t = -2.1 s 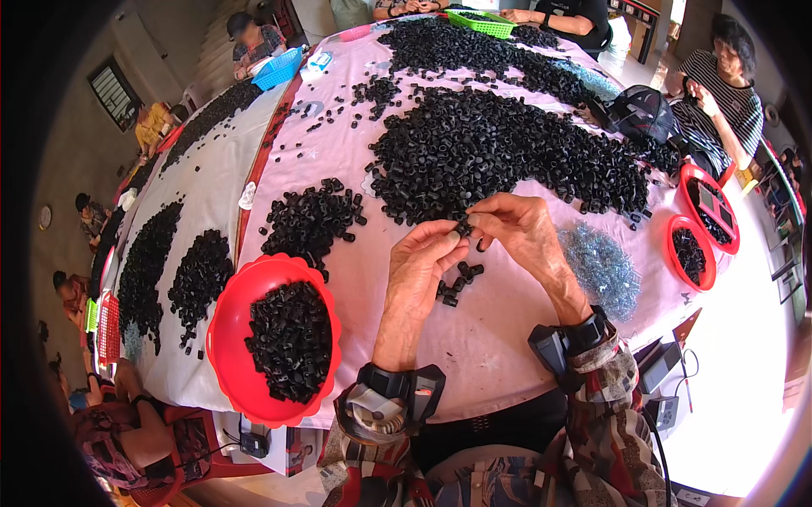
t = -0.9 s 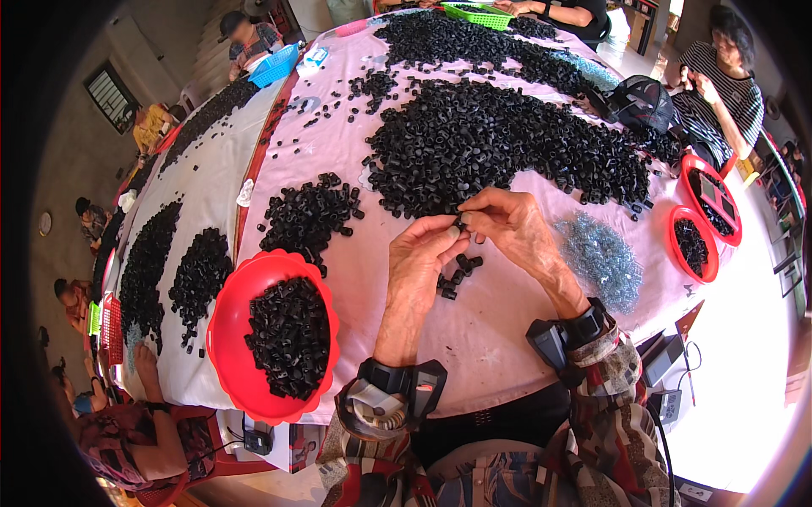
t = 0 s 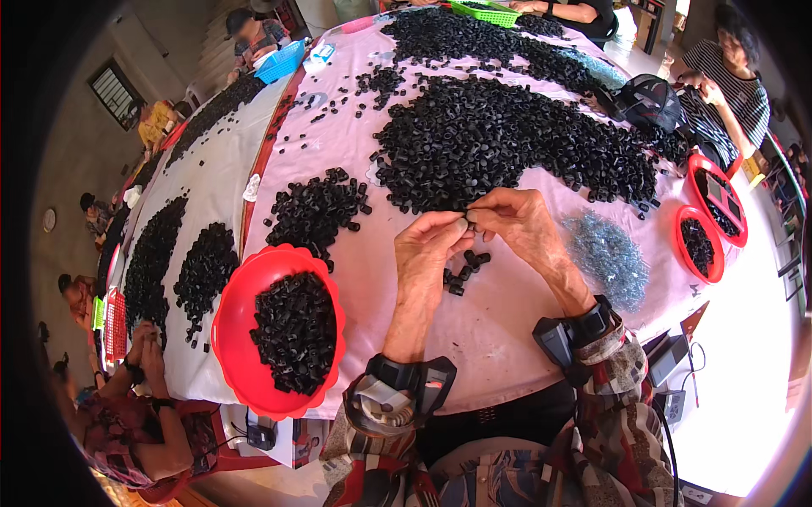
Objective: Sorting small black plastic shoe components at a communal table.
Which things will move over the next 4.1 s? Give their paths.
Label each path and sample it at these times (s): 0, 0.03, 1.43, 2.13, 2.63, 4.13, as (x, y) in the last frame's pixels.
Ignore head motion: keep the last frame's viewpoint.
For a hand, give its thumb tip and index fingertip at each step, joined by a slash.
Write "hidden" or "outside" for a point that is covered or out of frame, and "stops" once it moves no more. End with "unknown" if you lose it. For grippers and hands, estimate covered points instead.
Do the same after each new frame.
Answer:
small black plastic piece: (469, 224) (468, 225) (458, 222) (296, 280) hidden hidden
small black plastic piece: hidden hidden hidden hidden (420, 236) (456, 221)
left hand: (459, 223)/(459, 216) (459, 223)/(459, 216) (449, 217)/(451, 215) (305, 270)/(298, 258) (408, 239)/(410, 231) (448, 223)/(450, 216)
right hand: (477, 218)/(472, 214) (478, 218)/(472, 215) (463, 234)/(469, 219) (491, 196)/(493, 192) (493, 206)/(488, 202) (483, 200)/(483, 195)

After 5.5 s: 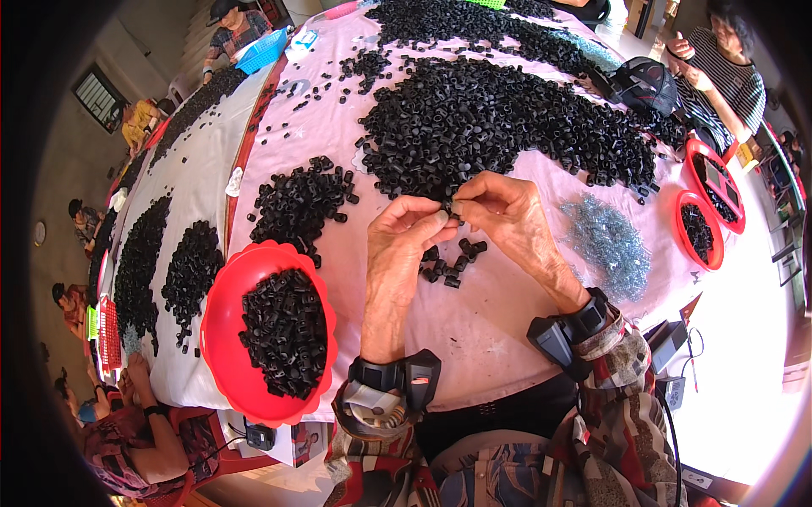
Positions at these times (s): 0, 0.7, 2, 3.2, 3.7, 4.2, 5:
small black plastic piece: (448, 209) (432, 203) (439, 206) (453, 208) stops
left hand: (441, 215)/(438, 206) (422, 208)/(423, 197) (426, 209)/(429, 199) (441, 215)/(443, 205) (445, 216)/(446, 205) (448, 216)/(449, 207) (443, 214)/(447, 212)
right hand: (463, 207)/(461, 202) (466, 204)/(461, 197) (461, 212)/(458, 203) (464, 207)/(459, 201) (462, 211)/(458, 203) (466, 211)/(461, 203) (451, 228)/(464, 211)

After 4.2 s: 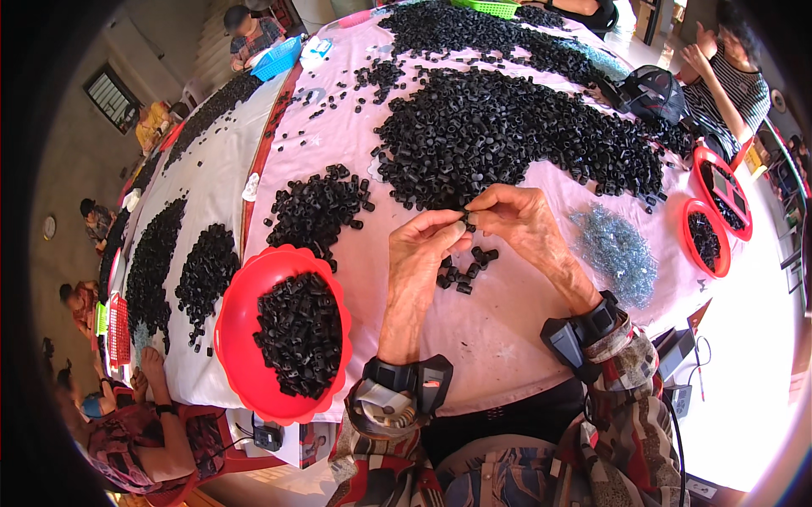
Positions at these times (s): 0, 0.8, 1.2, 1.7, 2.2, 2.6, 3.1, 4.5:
left hand: (458, 225)/(460, 216) (454, 223)/(457, 221) (457, 224)/(460, 223) (459, 224)/(460, 223) (450, 218)/(460, 217) (449, 221)/(458, 221) (447, 220)/(454, 223) (353, 238)/(351, 226)
right hand: (475, 220)/(471, 212) (461, 236)/(474, 220) (472, 235)/(478, 219) (471, 237)/(476, 226) (467, 235)/(469, 210) (465, 236)/(468, 215) (463, 243)/(471, 233) (486, 214)/(488, 207)

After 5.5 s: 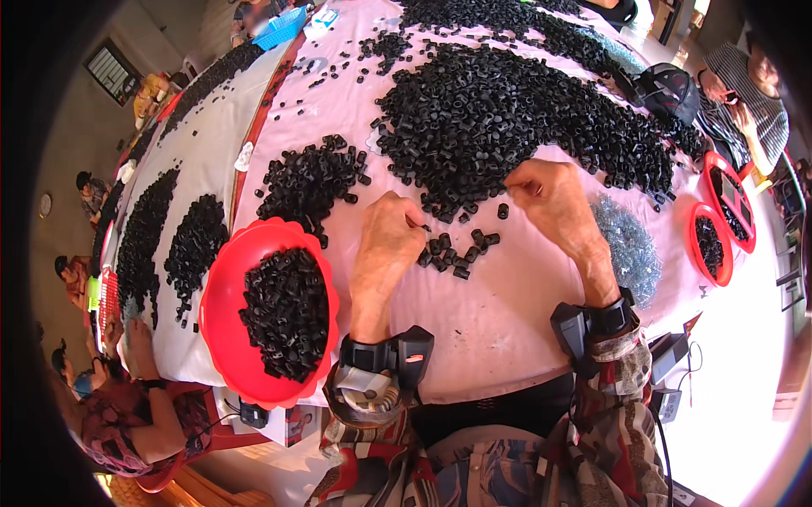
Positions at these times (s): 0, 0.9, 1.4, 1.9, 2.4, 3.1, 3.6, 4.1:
small black plastic piece: (424, 227) (421, 195) (492, 210) (471, 189) (431, 176) (431, 177) (455, 186) (457, 188)
left hand: (414, 230)/(413, 220) (417, 202)/(418, 188) (480, 216)/(485, 203) (463, 195)/(466, 185) (427, 182)/(426, 165) (425, 184)/(426, 170) (444, 190)/(448, 180) (445, 192)/(448, 181)
right hand: (522, 190)/(514, 184) (585, 227)/(580, 219) (531, 195)/(530, 189) (477, 177)/(476, 173) (477, 176)/(472, 171) (466, 217)/(463, 208) (470, 182)/(465, 170) (466, 181)/(461, 175)

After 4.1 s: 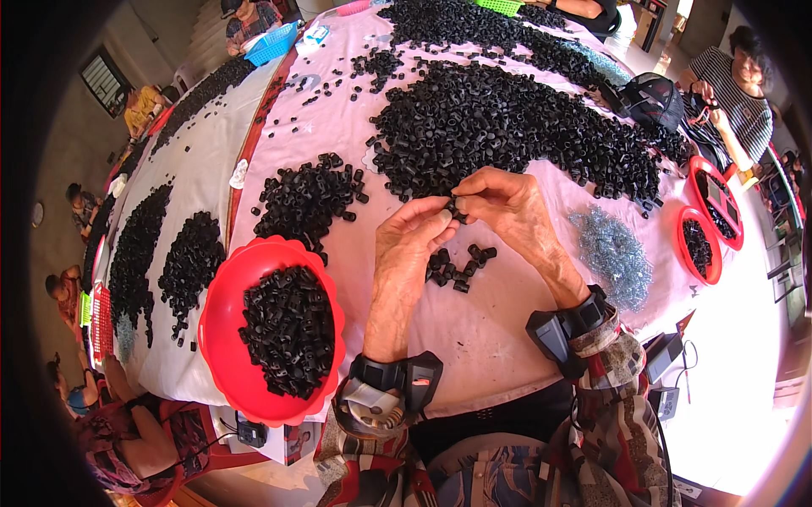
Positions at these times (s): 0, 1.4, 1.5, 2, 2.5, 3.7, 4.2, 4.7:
small black plastic piece: hidden hidden hidden hidden hidden (422, 259) (446, 211) (469, 215)
left hand: (443, 214)/(445, 203) (439, 217)/(441, 211) (438, 216)/(441, 211) (439, 213)/(445, 212) (427, 208)/(427, 201) (416, 263)/(412, 255) (444, 218)/(445, 205) (471, 219)/(461, 213)
right hand: (464, 203)/(459, 197) (452, 231)/(455, 207) (451, 235)/(454, 207) (455, 227)/(463, 215) (432, 230)/(440, 196) (485, 190)/(483, 181) (508, 175)/(505, 169) (543, 167)/(537, 160)

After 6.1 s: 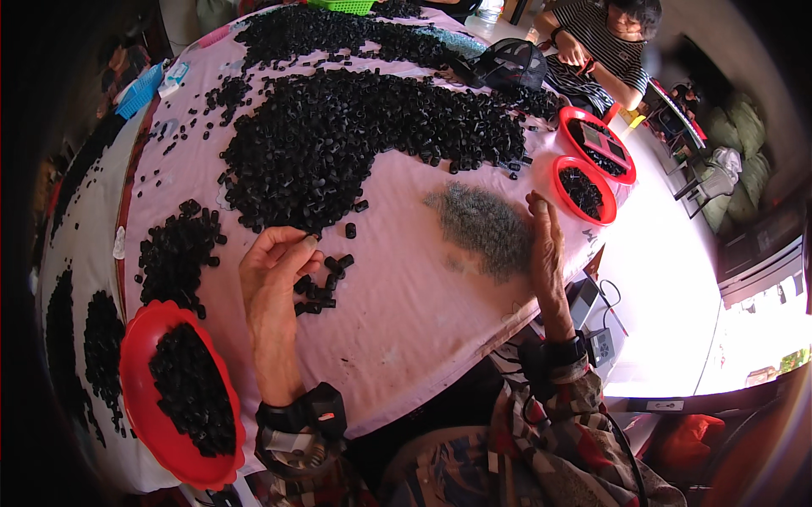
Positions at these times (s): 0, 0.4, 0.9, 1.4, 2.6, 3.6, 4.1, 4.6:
right hand: (540, 204)/(534, 194) (504, 213)/(513, 197) (430, 200)/(441, 182) (447, 205)/(447, 196) (522, 163)/(523, 166) (486, 174)/(496, 159) (444, 157)/(438, 134) (454, 174)/(455, 167)

